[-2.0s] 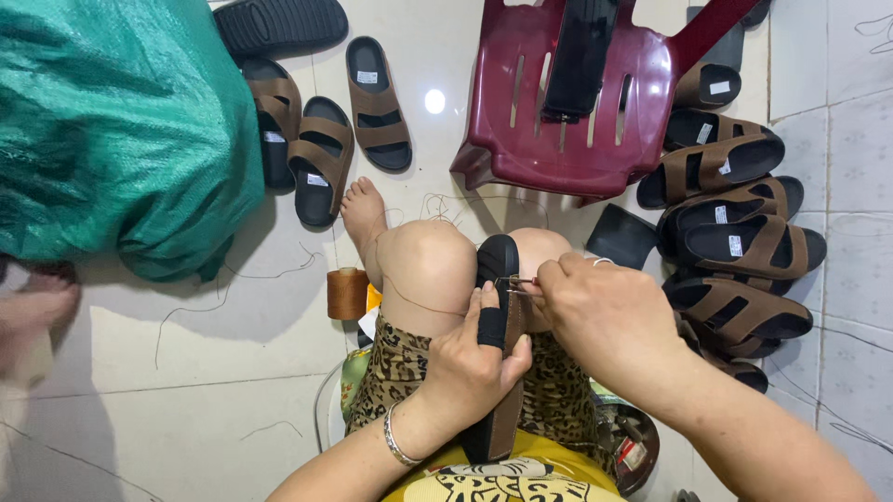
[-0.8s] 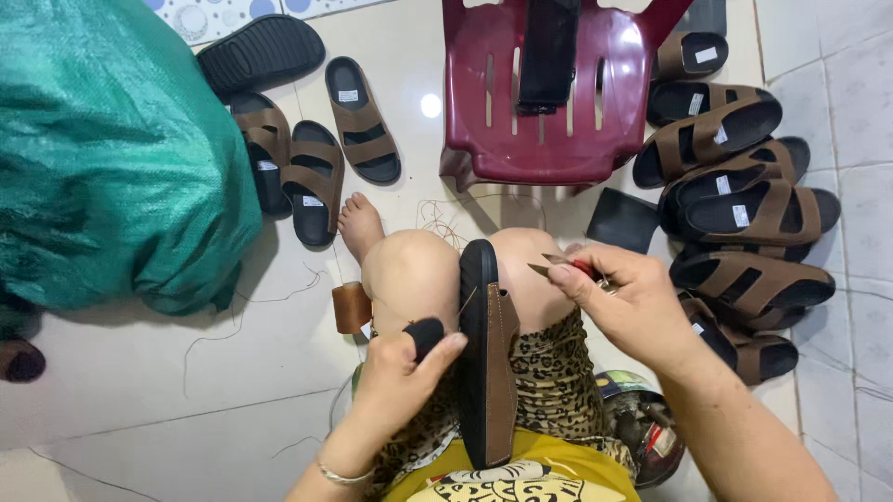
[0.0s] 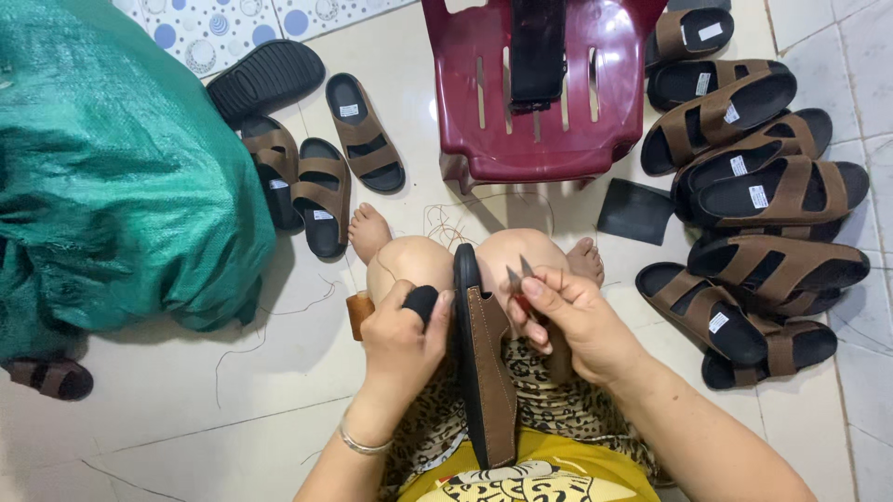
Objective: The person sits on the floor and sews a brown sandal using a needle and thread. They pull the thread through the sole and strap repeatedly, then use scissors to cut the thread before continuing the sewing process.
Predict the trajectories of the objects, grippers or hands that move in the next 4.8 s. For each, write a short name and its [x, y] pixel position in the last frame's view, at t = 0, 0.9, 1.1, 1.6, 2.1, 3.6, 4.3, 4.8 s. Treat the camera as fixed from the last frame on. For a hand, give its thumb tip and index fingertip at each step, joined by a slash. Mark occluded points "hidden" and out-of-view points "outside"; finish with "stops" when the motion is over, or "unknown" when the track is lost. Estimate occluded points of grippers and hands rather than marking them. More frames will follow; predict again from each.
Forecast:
brown sandal with black sole: [484, 357] [484, 357] [484, 357] [491, 356] [475, 344] [473, 345] [422, 369] [426, 383]
red thread snips: [525, 290] [479, 285] [479, 290] [476, 319] [473, 347] [537, 277] [501, 440] [502, 432]
wooden-handled sewing awl: [557, 349] [603, 296] [615, 282] [606, 345] [514, 434] [568, 357] [517, 457] [519, 450]
brown sewing thread: [449, 296] [413, 312] [409, 320] [402, 339] hidden hidden hidden hidden
left hand: [446, 295]/[428, 322] [391, 324]/[402, 332] [402, 327]/[407, 342] [496, 407]/[461, 337] [495, 411]/[452, 423] [480, 404]/[443, 415] [375, 359]/[368, 332] [357, 367]/[343, 402]
right hand: [525, 278]/[510, 291] [481, 294]/[485, 276] [506, 286]/[500, 276] [569, 256]/[555, 236] [478, 371]/[461, 325] [544, 285]/[533, 273] [480, 463]/[483, 407] [488, 445]/[481, 393]

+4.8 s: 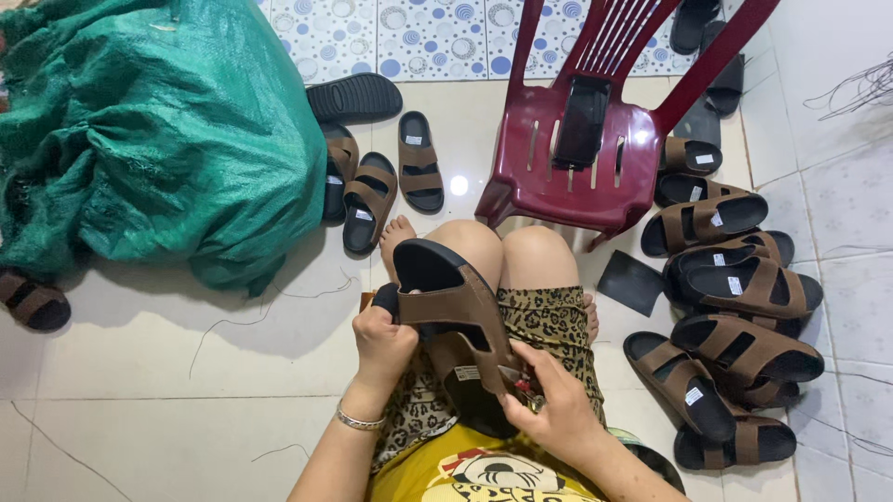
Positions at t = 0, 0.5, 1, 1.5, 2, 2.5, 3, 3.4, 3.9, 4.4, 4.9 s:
brown sandal with black sole: [458, 337] [677, 276] [754, 308] stops
brown sandal with black sole: [368, 204] [368, 204] [368, 204] [368, 204] [364, 193] [451, 224] [533, 300] [503, 296] [511, 286] [514, 282] [510, 274]
red thread snips: [522, 385] [564, 293] [594, 229] [615, 181] [585, 185] stops
wooden-handled sewing awl: [536, 400] [667, 394] [650, 346] [623, 292] [590, 226] [564, 247] [593, 315] [622, 381] [573, 356] [578, 367] [581, 348]
brown sewing thread: hidden hidden hidden hidden hidden hidden hidden [421, 300] [459, 281] stops
left hand: [402, 308]/[386, 330] [385, 284]/[394, 318] [346, 276]/[361, 283] [354, 268]/[355, 275] [352, 231]/[357, 245] [369, 245]/[365, 267] [391, 297]/[404, 314] [439, 341]/[445, 323] [509, 368]/[504, 284] [517, 368]/[511, 290] [516, 356]/[509, 283]
right hand: [507, 395]/[513, 344] [672, 326]/[690, 317] [659, 311]/[658, 317] [593, 184]/[614, 166] [586, 181]/[585, 174] [552, 251]/[555, 208] [533, 383]/[544, 397] [624, 330]/[629, 299] [570, 378]/[539, 346] [580, 406]/[539, 354] [532, 344]/[521, 337]

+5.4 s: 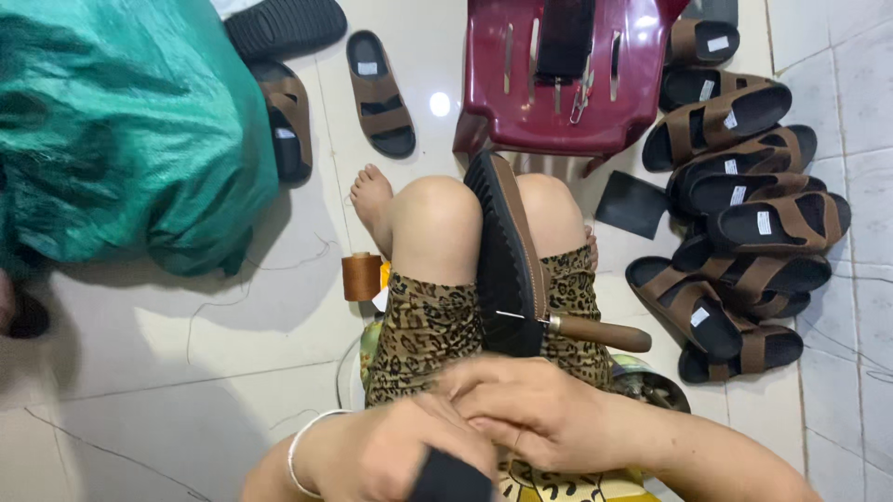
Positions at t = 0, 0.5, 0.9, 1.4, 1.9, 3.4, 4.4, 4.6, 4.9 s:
wooden-handled sewing awl: [589, 330] [589, 330] [562, 319] [556, 327] [695, 340] [574, 334] [523, 323] [530, 323] [552, 321]
brown sewing thread: [453, 392] [506, 335] [433, 270] [500, 317] [471, 315] [494, 327] [487, 326] [487, 328] [496, 330]
left hand: outside/[478, 497] [404, 384]/[421, 395] [453, 311]/[450, 283] [502, 340]/[505, 299] [416, 305]/[407, 293] [509, 366]/[492, 258] [515, 354]/[488, 267] [514, 356]/[487, 278] [475, 344]/[483, 346]
right hand: [478, 428]/[448, 420] [635, 259]/[654, 249] [549, 331]/[551, 297] [551, 336]/[547, 313] [687, 355]/[669, 303] [584, 355]/[553, 324] [526, 335]/[530, 315] [524, 329]/[521, 308] [543, 335]/[541, 311]

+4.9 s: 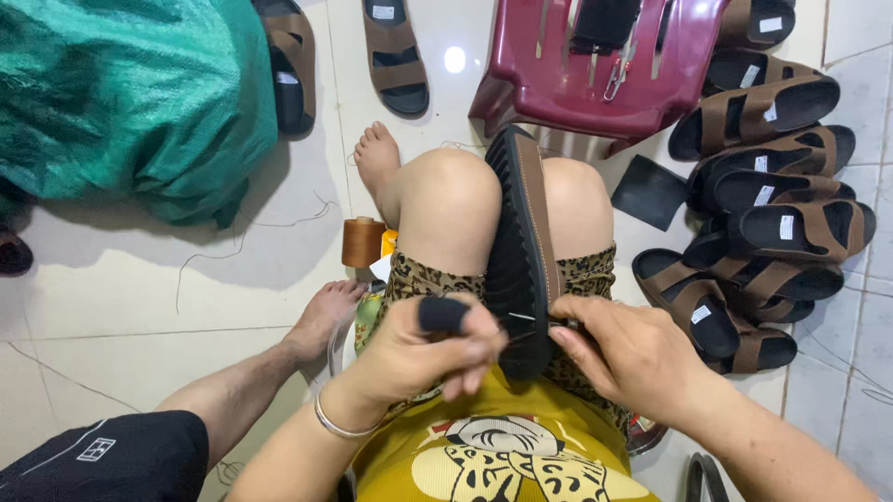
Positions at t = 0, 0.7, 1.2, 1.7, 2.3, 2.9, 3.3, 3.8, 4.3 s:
brown sandal with black sole: [522, 252] [516, 253] [506, 258] [501, 252] [502, 254] [512, 261] stops
wooden-handled sewing awl: [569, 323] [646, 377] [639, 383] [573, 346] [574, 341] [605, 338] [611, 412] [672, 282] [583, 331]
brown sewing thread: [513, 335] [529, 344] [539, 349] [526, 339] [528, 330] [533, 337] [473, 284] [464, 321] [505, 328]
left hand: [489, 347]/[497, 350] [550, 380]/[504, 269] [541, 375]/[495, 274] [528, 369]/[487, 269] [532, 371]/[487, 273] [490, 338]/[523, 346] [381, 196]/[404, 181] [350, 219]/[346, 223] [515, 366]/[499, 259]
right hand: [558, 337]/[558, 311] [611, 384]/[619, 407] [588, 381]/[583, 385] [547, 340]/[545, 338] [553, 333]/[555, 328] [582, 346]/[579, 297] [572, 411]/[549, 400] [641, 281]/[657, 228] [575, 357]/[542, 322]

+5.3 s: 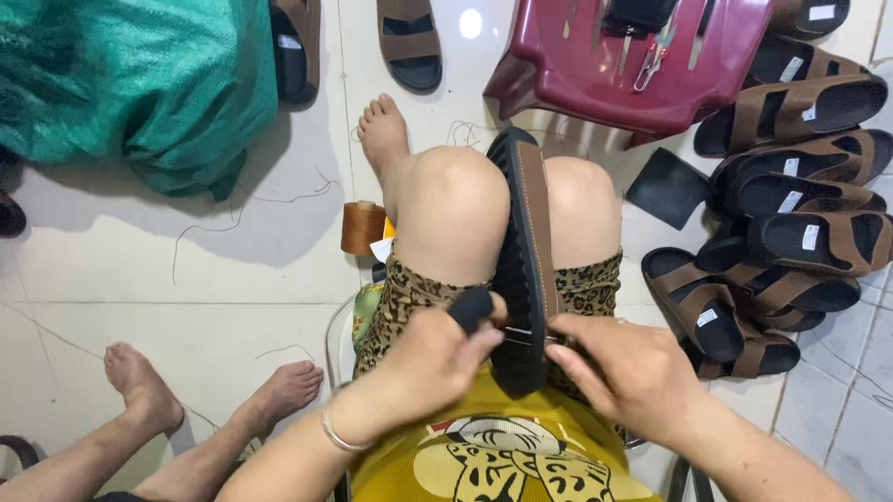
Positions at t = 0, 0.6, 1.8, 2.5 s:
wooden-handled sewing awl: [569, 342] [698, 463] hidden [650, 439]
brown sewing thread: [513, 336] [457, 315] [454, 297] [556, 351]
left hand: [498, 337]/[506, 321] [351, 266]/[327, 239] [275, 243]/[269, 233] [515, 385]/[519, 324]
right hand: [555, 356]/[555, 324] [656, 458]/[643, 477] outside [595, 421]/[581, 422]

